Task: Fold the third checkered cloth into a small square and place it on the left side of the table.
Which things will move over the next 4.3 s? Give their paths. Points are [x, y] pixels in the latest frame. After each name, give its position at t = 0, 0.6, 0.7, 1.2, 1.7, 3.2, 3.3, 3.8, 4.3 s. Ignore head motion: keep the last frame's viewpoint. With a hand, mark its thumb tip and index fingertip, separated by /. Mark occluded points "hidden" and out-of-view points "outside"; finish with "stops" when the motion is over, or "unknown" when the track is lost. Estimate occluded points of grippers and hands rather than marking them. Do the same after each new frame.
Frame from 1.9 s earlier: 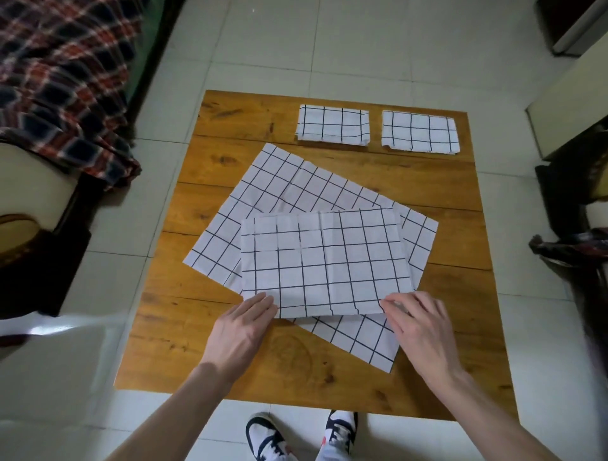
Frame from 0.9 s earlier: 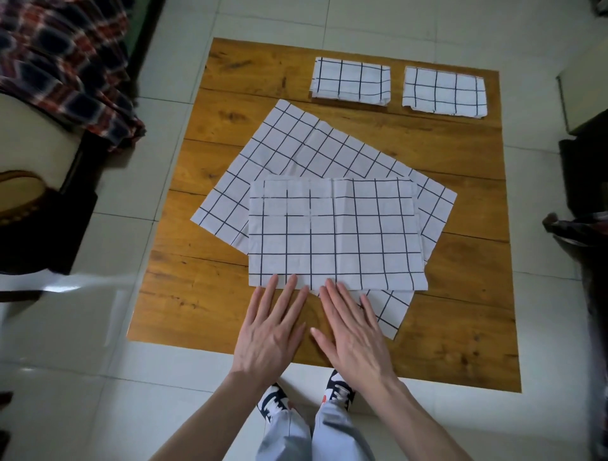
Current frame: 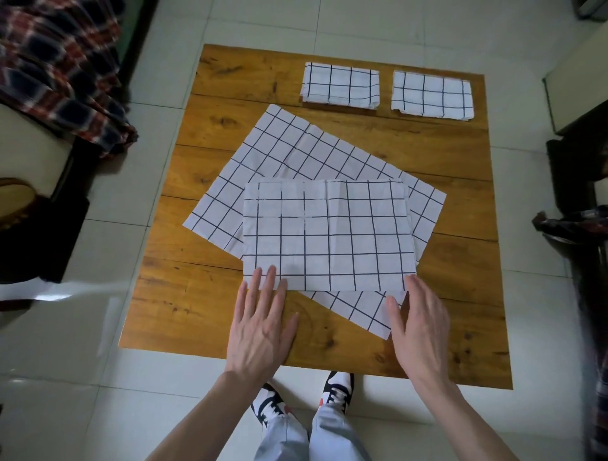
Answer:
white checkered cloth: [329, 235] [329, 235] [329, 235] [319, 227] [285, 221] [271, 230] [273, 230] [285, 223] [303, 221]
left hand: [293, 312]/[279, 280] [336, 308]/[330, 275] [335, 308]/[329, 276] [331, 306]/[321, 269] [266, 288]/[248, 256] [295, 315]/[298, 287] [296, 316]/[298, 288] [273, 299]/[267, 274] [281, 295]/[270, 263]
right hand: [391, 295]/[407, 279] [394, 275]/[409, 270] [394, 273]/[415, 263] [370, 251]/[356, 254] [269, 270]/[268, 247] [306, 227]/[306, 204] [320, 210]/[328, 187] [338, 204]/[341, 205] [356, 244]/[372, 238]

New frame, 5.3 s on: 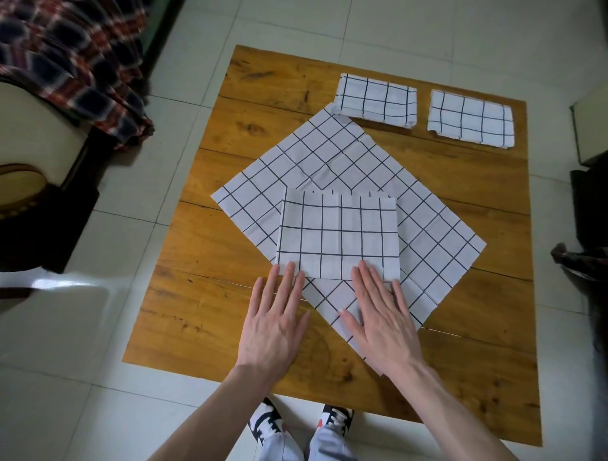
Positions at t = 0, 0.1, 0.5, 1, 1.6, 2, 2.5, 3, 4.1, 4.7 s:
white checkered cloth: [338, 236] [339, 236] [338, 236] [340, 237] [340, 234] [340, 234] [328, 232] [317, 228] [301, 230] [306, 238]
left hand: [307, 308]/[296, 272] [308, 309]/[296, 271] [312, 306]/[301, 269] [339, 293]/[328, 262] [343, 296]/[331, 261] [341, 300]/[330, 270] [340, 300]/[331, 271] [304, 291]/[287, 263] [284, 293]/[286, 267] [277, 293]/[272, 268]
right hand: [344, 308]/[359, 269] [358, 308]/[376, 269] [375, 302]/[393, 269] [384, 275]/[402, 258] [385, 260]/[398, 259] [384, 257]/[394, 256] [358, 256]/[359, 240] [312, 273]/[310, 253] [305, 266]/[300, 261] [331, 218]/[329, 215]

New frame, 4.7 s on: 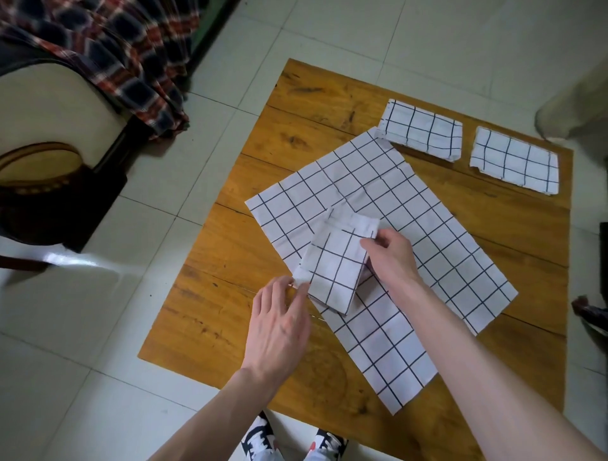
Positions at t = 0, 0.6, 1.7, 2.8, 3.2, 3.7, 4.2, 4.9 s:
white checkered cloth: [337, 259] [352, 266] [350, 266] [350, 266] [354, 267] [363, 264] [381, 272] hidden
left hand: [300, 310]/[299, 284] [332, 324]/[331, 288] [333, 325]/[333, 289] [329, 278]/[311, 252] [321, 269]/[303, 255] [328, 280]/[333, 275] [348, 270]/[353, 266] unknown
right hand: [365, 242]/[363, 238] [396, 281]/[411, 273] [369, 325]/[387, 288] [354, 279]/[365, 249] [368, 279]/[406, 258] [369, 281]/[404, 261] [405, 274]/[410, 257] unknown

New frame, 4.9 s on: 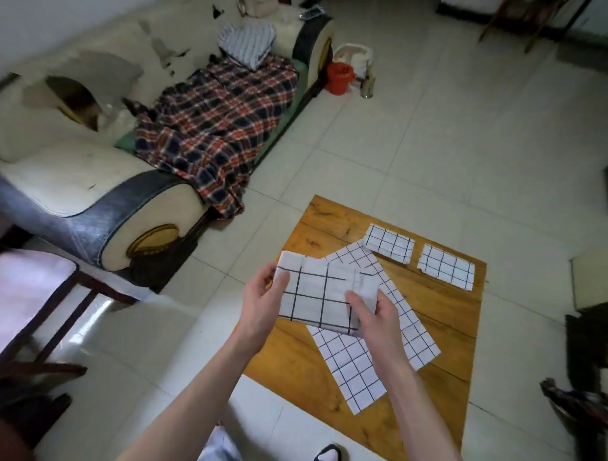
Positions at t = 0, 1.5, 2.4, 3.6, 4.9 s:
white checkered cloth: [326, 293] [271, 166] [339, 123] [360, 185] [326, 235]
left hand: [286, 269]/[295, 266] [231, 110]/[233, 115] [324, 65]/[332, 62] [393, 136]/[399, 141] [356, 225]/[354, 235]
right hand: [349, 293]/[348, 286] [269, 136]/[270, 137] [335, 92]/[338, 95] [353, 151]/[354, 151] [323, 214]/[323, 216]

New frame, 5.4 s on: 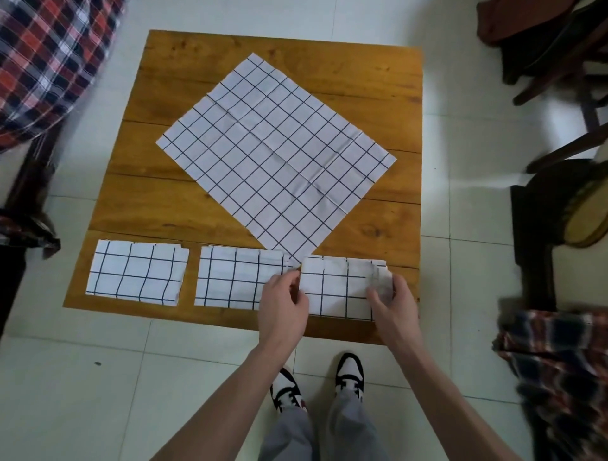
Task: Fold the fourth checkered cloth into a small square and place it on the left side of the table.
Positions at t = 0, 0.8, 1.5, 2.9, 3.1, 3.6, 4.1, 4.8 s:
white checkered cloth: [344, 287] [317, 285] stops
small folded checkered cloth: [239, 277] [224, 275] stops
left hand: [301, 288]/[298, 267] [271, 286]/[271, 269] [278, 285]/[276, 265] unknown
right hand: [366, 285]/[375, 274] [339, 285]/[350, 270] [366, 285]/[380, 254] unknown

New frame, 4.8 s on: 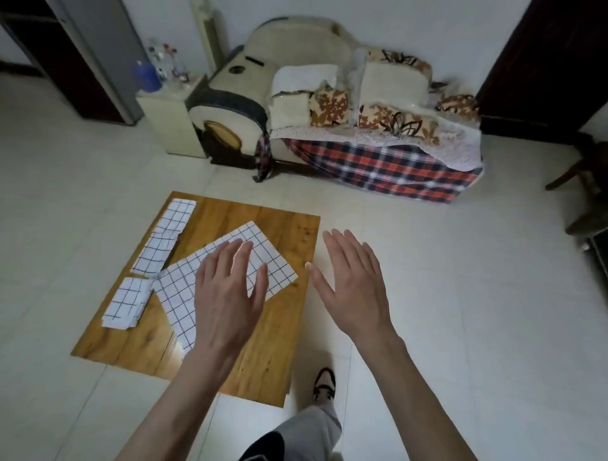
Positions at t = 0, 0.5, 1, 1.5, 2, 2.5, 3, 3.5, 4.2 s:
white checkered cloth: [190, 285] [190, 285] [190, 285] [190, 285] [224, 279] [232, 275] [242, 276] [242, 278] [236, 275]
left hand: [262, 266]/[245, 245] [207, 235]/[191, 230] [196, 230]/[180, 229] [215, 250]/[203, 255] [238, 274]/[227, 281] [249, 281]/[234, 285] [239, 290]/[227, 289] [236, 295]/[231, 295] [221, 289]/[221, 292]
right hand: [314, 262]/[328, 234] [252, 198]/[256, 175] [219, 203]/[212, 188] [228, 231]/[215, 224] [242, 262]/[229, 261] [257, 269]/[245, 263] [255, 266]/[249, 266] [246, 261]/[245, 261] [240, 255]/[239, 255]

